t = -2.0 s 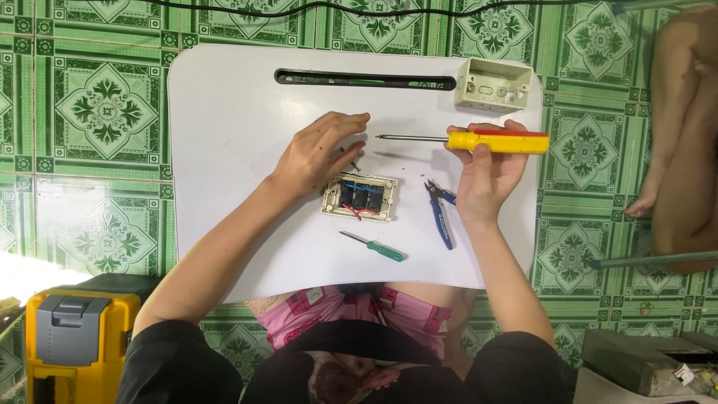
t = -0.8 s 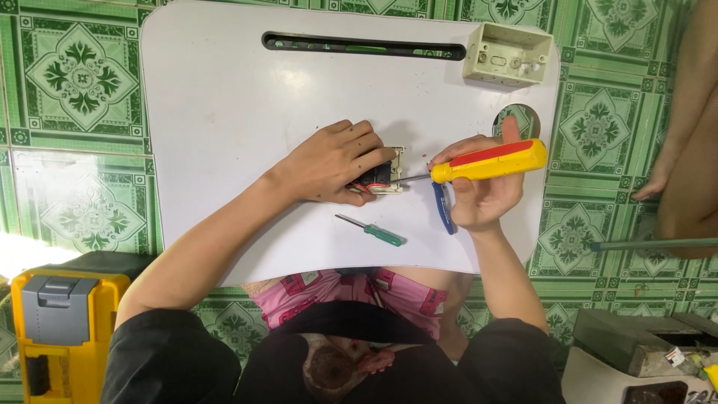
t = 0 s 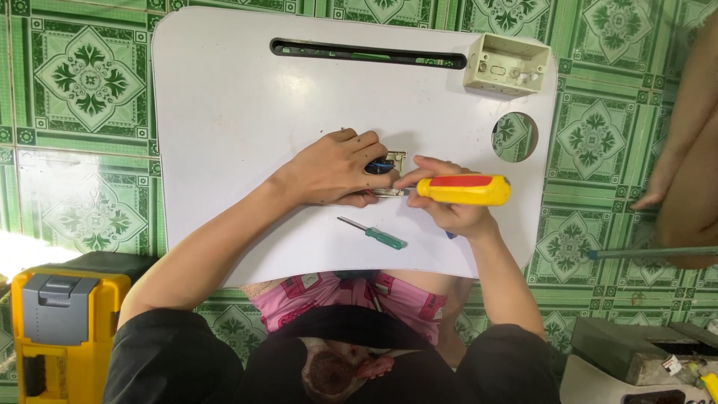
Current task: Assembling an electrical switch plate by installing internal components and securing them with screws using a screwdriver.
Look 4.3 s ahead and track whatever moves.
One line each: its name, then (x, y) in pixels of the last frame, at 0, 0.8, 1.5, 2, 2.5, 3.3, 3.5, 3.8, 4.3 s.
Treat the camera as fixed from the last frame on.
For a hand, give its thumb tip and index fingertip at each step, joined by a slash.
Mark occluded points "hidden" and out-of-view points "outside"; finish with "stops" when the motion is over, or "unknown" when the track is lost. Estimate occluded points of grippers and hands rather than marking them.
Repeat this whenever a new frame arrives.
yellow and red screwdriver: (451, 190) (434, 190) (443, 189) (446, 189) (483, 163) (430, 210) (437, 198) (439, 193) (432, 205)
left hand: (383, 198)/(388, 176) (384, 198)/(383, 175) (376, 206)/(382, 175) (374, 199)/(391, 167) (384, 209)/(393, 163) (387, 189)/(387, 162) stops
right hand: (410, 201)/(415, 166) (405, 199)/(397, 188) (402, 197)/(400, 192) (399, 198)/(399, 192) (423, 175)/(425, 174) (398, 204)/(401, 195) (404, 199)/(396, 191) (404, 191)/(400, 185) (407, 201)/(403, 188)

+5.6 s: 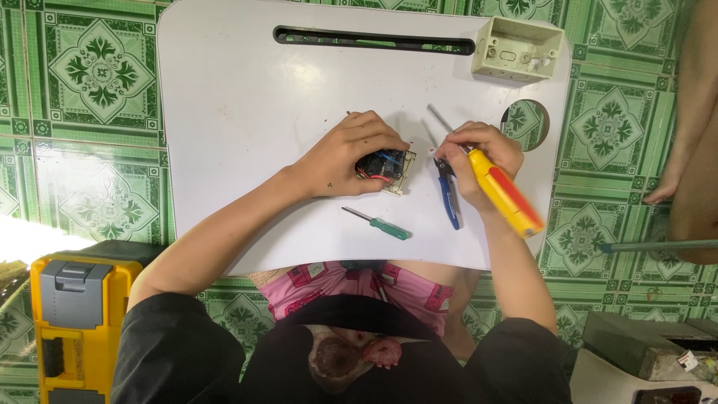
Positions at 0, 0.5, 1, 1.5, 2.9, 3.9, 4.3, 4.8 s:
yellow and red screwdriver: (489, 176) (482, 173) (480, 173) (499, 183) (449, 119) stops
black switch module: (393, 164) (401, 139) (343, 84) (334, 94) stops
small green screwdriver: (378, 223) (378, 223) (378, 223) (378, 223) (378, 223) (441, 162) (425, 160) (427, 160)
left hand: (387, 174)/(402, 151) (400, 198)/(415, 150) (348, 91)/(358, 80) (332, 90)/(341, 80) (389, 154)/(386, 151) (388, 149)/(384, 151) stops
right hand: (445, 147)/(450, 144) (442, 143)/(445, 138) (441, 137)/(444, 136) (479, 132)/(471, 130) (438, 126)/(446, 109) (440, 166)/(439, 160) (423, 156)/(425, 155) (423, 157)/(424, 160)

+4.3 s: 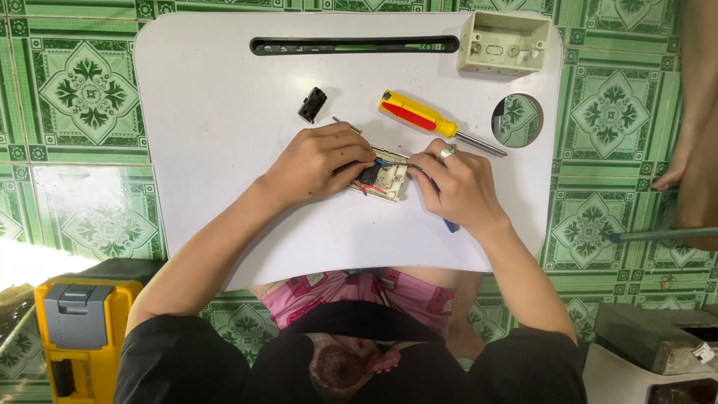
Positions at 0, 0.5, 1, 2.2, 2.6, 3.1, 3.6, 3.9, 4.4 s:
left hand: (371, 158)/(369, 165) (373, 158)/(369, 164) (374, 159)/(371, 164) (370, 161)/(383, 152) (372, 160)/(381, 155) (374, 159)/(380, 157) (375, 160)/(380, 162) stops

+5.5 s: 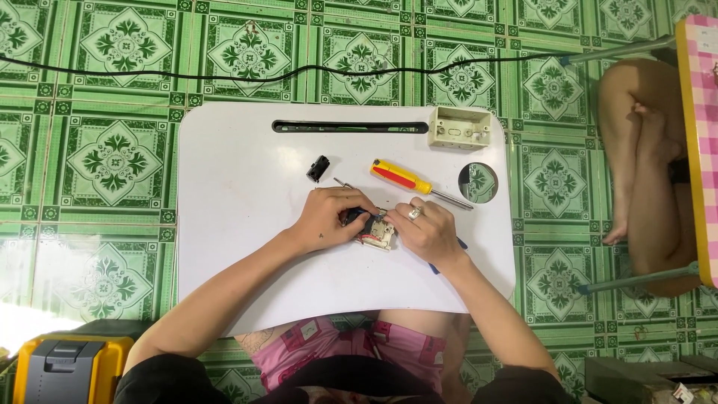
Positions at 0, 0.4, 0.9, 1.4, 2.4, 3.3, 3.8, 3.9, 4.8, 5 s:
blue wire cutters: (442, 250) (442, 250) (442, 250) (442, 250) (442, 250) (442, 250) (442, 250) (442, 250) (441, 226) (441, 226)
right hand: (388, 213)/(391, 215) (397, 219)/(395, 218) (401, 216)/(393, 216) (396, 218)/(394, 215) (397, 216)/(395, 217) (397, 223)/(396, 219) (390, 226)/(393, 214) stops

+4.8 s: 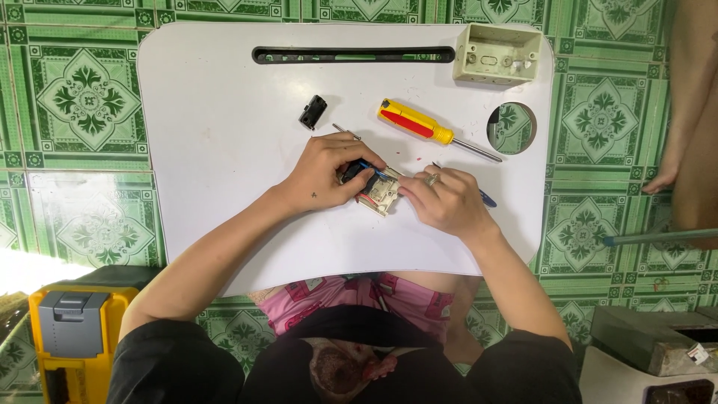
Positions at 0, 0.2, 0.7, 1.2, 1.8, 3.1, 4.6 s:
cream switch plate with wires: (371, 186) (370, 186) (371, 186) (370, 187) (367, 183) (371, 184) (370, 167)
small green screwdriver: (404, 183) (404, 183) (407, 182) (408, 183) (428, 158) (400, 225) (398, 196)
blue wire cutters: (462, 190) (462, 187) (468, 190) (468, 190) (448, 208) (451, 193) (467, 192)
left hand: (373, 170)/(381, 166) (374, 170)/(382, 168) (372, 170)/(382, 166) (369, 171)/(380, 165) (345, 131)/(347, 131) (370, 195)/(366, 186) (365, 181)/(362, 176)
right hand: (401, 184)/(403, 181) (402, 186)/(404, 182) (403, 185)/(403, 183) (401, 184)/(400, 183) (434, 158)/(423, 152) (375, 223)/(379, 206) (387, 194)/(389, 184)

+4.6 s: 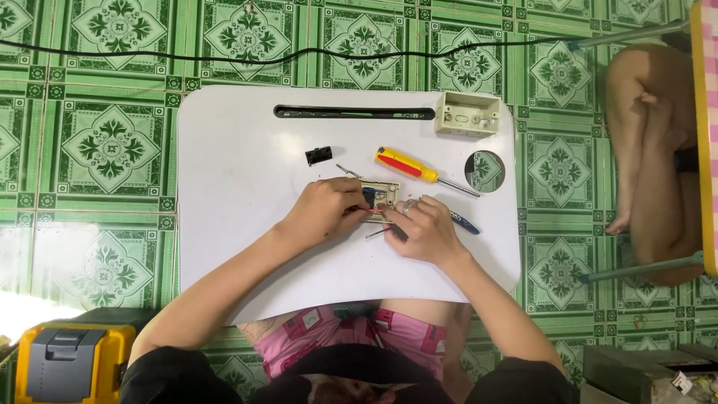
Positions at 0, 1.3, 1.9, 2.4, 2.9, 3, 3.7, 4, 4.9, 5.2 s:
right hand: (383, 225)/(385, 218) (398, 217)/(400, 218) (396, 214)/(396, 215) (397, 215)/(394, 217) (395, 215)/(392, 216) stops

